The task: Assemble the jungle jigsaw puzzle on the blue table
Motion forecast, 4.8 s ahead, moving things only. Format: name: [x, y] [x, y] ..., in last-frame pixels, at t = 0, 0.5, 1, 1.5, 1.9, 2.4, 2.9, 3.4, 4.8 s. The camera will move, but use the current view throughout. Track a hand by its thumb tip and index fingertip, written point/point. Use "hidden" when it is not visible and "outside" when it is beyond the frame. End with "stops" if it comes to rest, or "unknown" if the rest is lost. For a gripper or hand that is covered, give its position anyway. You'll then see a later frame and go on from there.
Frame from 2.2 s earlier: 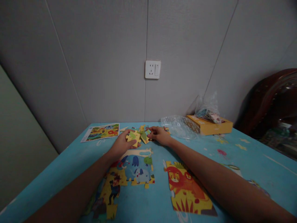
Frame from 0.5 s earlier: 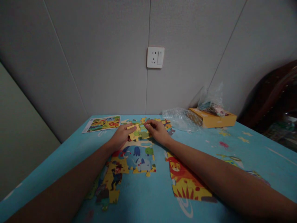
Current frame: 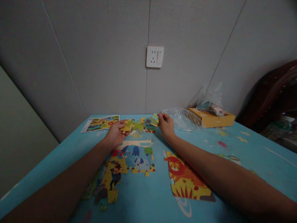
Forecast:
yellow and green puzzle piece: [130, 126] [127, 123] [130, 122] [130, 122] [134, 123] [131, 124] [140, 125] [145, 125] [153, 118]
right hand: [159, 114]/[155, 116] [159, 118]/[158, 113] [154, 125]/[152, 121] [147, 130]/[149, 125] [147, 132]/[148, 125] [148, 130]/[148, 122] [143, 127]/[144, 126] [147, 124]/[147, 117] [156, 117]/[155, 113]

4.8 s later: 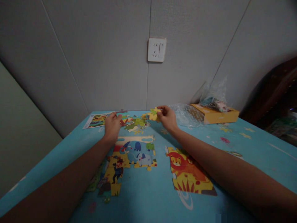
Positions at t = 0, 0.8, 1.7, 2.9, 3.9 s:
yellow and green puzzle piece: [155, 114] [152, 130] stops
left hand: [125, 115]/[121, 118] [135, 126]/[137, 122] [133, 128]/[135, 122] [132, 127]/[137, 125] [131, 127]/[137, 122]
right hand: [158, 114]/[157, 109] [166, 115]/[163, 114] [158, 108]/[157, 111] [160, 121]/[158, 117] [160, 120]/[159, 118]

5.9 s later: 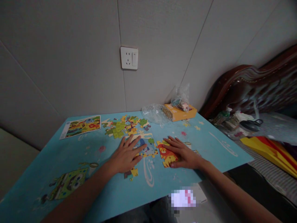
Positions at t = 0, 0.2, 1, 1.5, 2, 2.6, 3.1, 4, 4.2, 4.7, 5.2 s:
lion puzzle section: [171, 153] [171, 154] [157, 144] stops
hippo body puzzle piece: [147, 126] [147, 126] [147, 126] [147, 126] [147, 126] [146, 127] [138, 129] [126, 149] [125, 148] [125, 151] [125, 152]
left hand: [140, 156]/[147, 146] [132, 145]/[137, 138] [118, 139]/[123, 138] [119, 142]/[124, 139] [119, 142]/[124, 139] [119, 142]/[124, 140] [121, 142]/[125, 135] [124, 144]/[123, 146] [123, 144]/[123, 146] [124, 147]/[123, 147] [123, 147]/[124, 147]
right hand: [171, 168]/[162, 145] [171, 162]/[164, 144] [120, 158]/[120, 146] [125, 143]/[126, 132] [131, 136]/[130, 133] [146, 129]/[149, 123] [141, 127]/[141, 130] [135, 135]/[134, 136] [131, 122]/[133, 118] [127, 118]/[128, 116] [124, 108]/[126, 106]

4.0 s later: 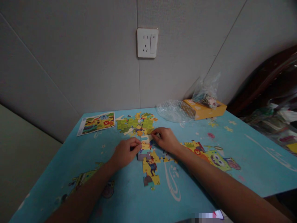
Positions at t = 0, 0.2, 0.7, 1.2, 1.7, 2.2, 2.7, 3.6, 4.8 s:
hippo body puzzle piece: [144, 151] [143, 150] [144, 154] [143, 154] [142, 149] [143, 148] [142, 147] [119, 161] [118, 159]
hippo head puzzle piece: hidden [142, 116] [141, 116] [142, 113] [160, 139] [155, 145] [155, 145] [133, 156] [133, 156]
left hand: [141, 145]/[141, 147] [141, 145]/[140, 148] [141, 148]/[140, 148] [141, 148]/[141, 149] [140, 143]/[141, 143] [140, 142]/[140, 141] [139, 141]/[140, 141] [123, 150]/[129, 141] [126, 153]/[130, 149]
right hand: [153, 135]/[151, 136] [147, 120]/[149, 115] [141, 115]/[142, 113] [138, 105]/[140, 102] [161, 135]/[164, 134] [158, 145]/[160, 142] [158, 144]/[160, 141] [151, 156]/[149, 152] [153, 155]/[152, 160]

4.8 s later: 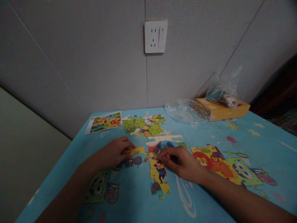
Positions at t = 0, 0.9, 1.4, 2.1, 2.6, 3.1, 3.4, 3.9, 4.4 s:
dark green bush and water puzzle piece: hidden hidden hidden [139, 121] [142, 122] [142, 130] [134, 133] hidden hidden
left hand: [132, 154]/[136, 150] [136, 151]/[136, 153] [130, 134]/[132, 127] [130, 135]/[132, 130] [130, 132]/[131, 126] [123, 125]/[124, 129] [126, 131]/[128, 136] [138, 158]/[140, 156] [138, 152]/[138, 153]
right hand: [162, 159]/[160, 163] [161, 162]/[159, 163] [164, 152]/[160, 153] [133, 117]/[135, 114] [143, 117]/[143, 120] [143, 126]/[141, 120] [137, 128]/[136, 129] unknown

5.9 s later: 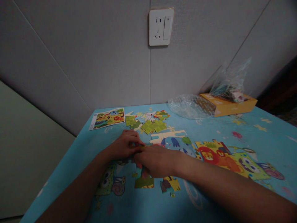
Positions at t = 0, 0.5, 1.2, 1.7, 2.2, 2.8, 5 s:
green puzzle piece with red-brown edge: [161, 115] [156, 117] [150, 116] [171, 115] hidden hidden hidden
green foliage puzzle piece: [159, 126] [159, 126] [159, 126] [159, 126] [159, 125] [169, 118] [162, 117]
left hand: [144, 148]/[144, 148] [138, 137]/[139, 137] [131, 131]/[131, 122] [132, 128]/[129, 123] [129, 126]/[127, 120] [118, 119]/[119, 124] [126, 124]/[126, 125]
right hand: [145, 177]/[141, 169] [153, 130]/[151, 120] [155, 114]/[153, 116] [176, 110]/[175, 112] [158, 130]/[160, 125] [170, 113]/[169, 114] [163, 120]/[161, 117]

